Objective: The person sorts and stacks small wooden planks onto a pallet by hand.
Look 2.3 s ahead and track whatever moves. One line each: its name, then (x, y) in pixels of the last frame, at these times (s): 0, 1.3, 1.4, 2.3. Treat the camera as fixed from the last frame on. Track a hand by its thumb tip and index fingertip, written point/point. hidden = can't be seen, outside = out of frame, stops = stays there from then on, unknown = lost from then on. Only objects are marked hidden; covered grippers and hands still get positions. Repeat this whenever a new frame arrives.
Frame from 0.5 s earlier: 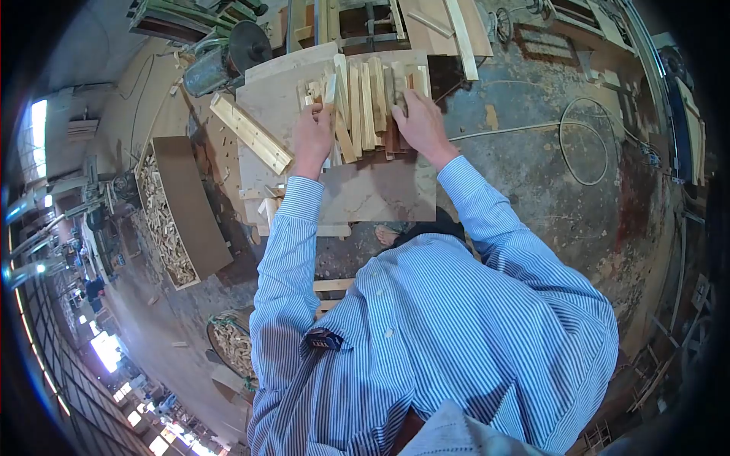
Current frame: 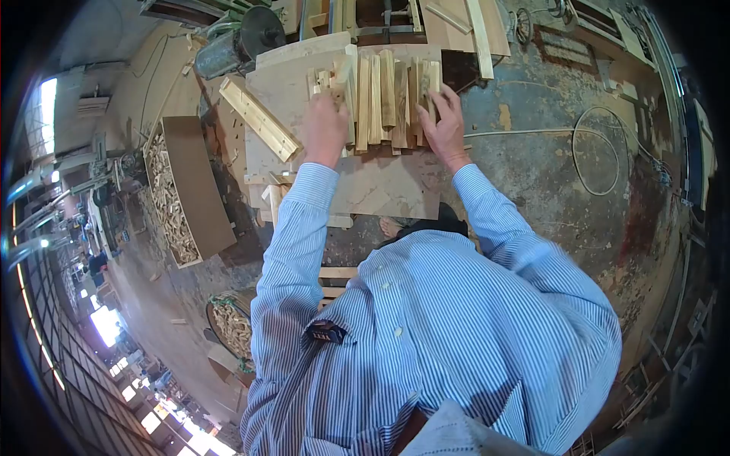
bunch of short wooden planks: (375, 100) (378, 102) (378, 103) (291, 177)
left hand: (345, 106)/(333, 95) (337, 104)/(321, 103) (336, 109)/(319, 107) (295, 287)/(295, 276)
right hand: (420, 111)/(430, 94) (428, 116)/(438, 101) (428, 118)/(439, 102) (321, 217)/(315, 197)

